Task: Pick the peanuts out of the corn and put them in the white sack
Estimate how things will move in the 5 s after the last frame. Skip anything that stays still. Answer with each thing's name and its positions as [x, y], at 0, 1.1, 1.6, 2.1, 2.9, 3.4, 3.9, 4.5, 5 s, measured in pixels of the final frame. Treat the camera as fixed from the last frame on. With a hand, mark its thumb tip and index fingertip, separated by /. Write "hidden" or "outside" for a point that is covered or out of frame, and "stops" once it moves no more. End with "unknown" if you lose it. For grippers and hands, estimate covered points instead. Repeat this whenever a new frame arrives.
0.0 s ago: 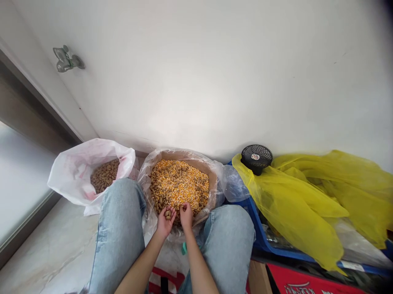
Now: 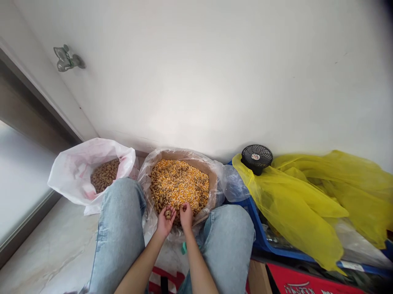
right hand: [181, 208]/[181, 206] [175, 208]/[172, 203] [182, 214]/[180, 212] [179, 209]/[176, 208] [177, 212]/[175, 211] [178, 222]/[177, 216] [172, 213]/[173, 213] [185, 219]/[184, 212] [179, 218]/[178, 214]

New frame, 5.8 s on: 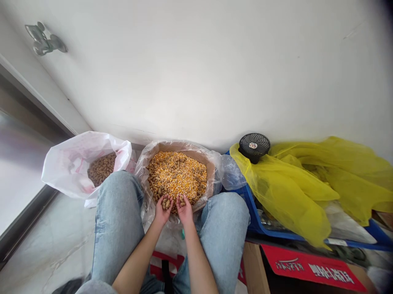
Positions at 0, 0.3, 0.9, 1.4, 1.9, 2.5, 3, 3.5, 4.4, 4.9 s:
right hand: [184, 197]/[184, 195] [182, 198]/[183, 196] [182, 198]/[179, 196] [179, 199]/[173, 197] [180, 199]/[172, 191] [177, 207]/[176, 198] [185, 200]/[183, 197] [185, 204]/[182, 199] [188, 198]/[187, 197] [179, 213]/[179, 210]

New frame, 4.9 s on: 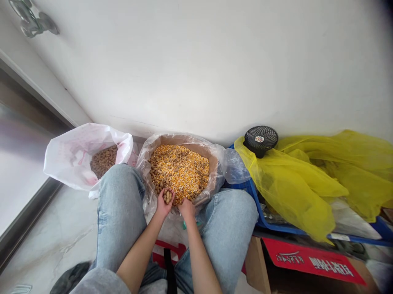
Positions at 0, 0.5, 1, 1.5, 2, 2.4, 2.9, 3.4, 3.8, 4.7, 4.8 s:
right hand: [180, 206]/[180, 203] [190, 190]/[187, 194] [175, 195]/[176, 194] [185, 191]/[180, 195] [171, 196]/[172, 194] [183, 189]/[181, 193] [171, 194]/[170, 190] [178, 190]/[176, 193] [181, 189]/[179, 195] stops

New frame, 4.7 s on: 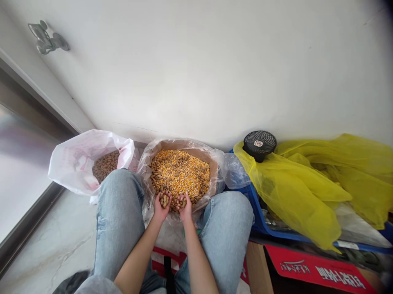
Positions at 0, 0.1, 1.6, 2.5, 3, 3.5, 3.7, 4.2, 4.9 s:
left hand: [162, 193]/[163, 192] [162, 193]/[163, 192] [165, 194]/[165, 194] [93, 161]/[94, 156] [117, 151]/[116, 147] [127, 151]/[128, 147] [131, 150]/[133, 146] [136, 150]/[140, 148] [150, 162]/[151, 157]
right hand: [185, 194]/[182, 200] [183, 194]/[180, 200] [182, 196]/[176, 193] [113, 156]/[115, 154] unknown

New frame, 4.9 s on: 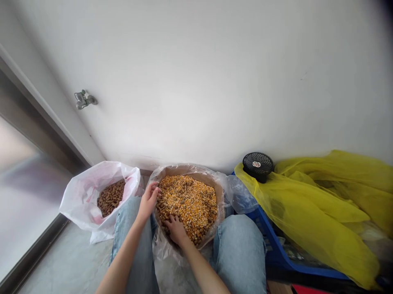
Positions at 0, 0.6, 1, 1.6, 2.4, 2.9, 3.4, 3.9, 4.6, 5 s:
left hand: [159, 189]/[159, 184] [175, 209]/[179, 207] [180, 216]/[182, 212] [173, 218]/[173, 210] [173, 219]/[174, 215] [171, 220]/[172, 218] stops
right hand: [172, 231]/[166, 224] [194, 215]/[192, 211] [197, 217]/[188, 213] [198, 221]/[198, 214] [187, 227]/[185, 223] [184, 229]/[181, 225] [185, 223]/[183, 219] [187, 221]/[184, 220] [186, 223]/[185, 221] [184, 227]/[181, 221]

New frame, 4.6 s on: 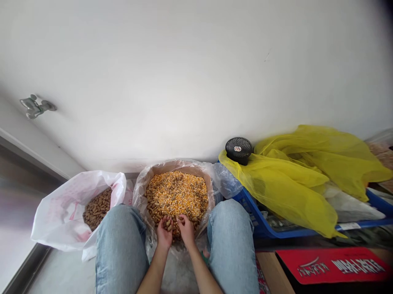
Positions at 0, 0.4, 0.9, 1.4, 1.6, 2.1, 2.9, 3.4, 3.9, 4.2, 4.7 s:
right hand: [178, 219]/[177, 217] [177, 223]/[173, 219] [177, 222]/[175, 219] [186, 221]/[184, 218] [178, 224]/[175, 222] [183, 232]/[180, 226] [177, 237]/[173, 231] [177, 222]/[174, 218] [187, 222]/[186, 212] [187, 223]/[183, 219] [173, 228]/[168, 219]

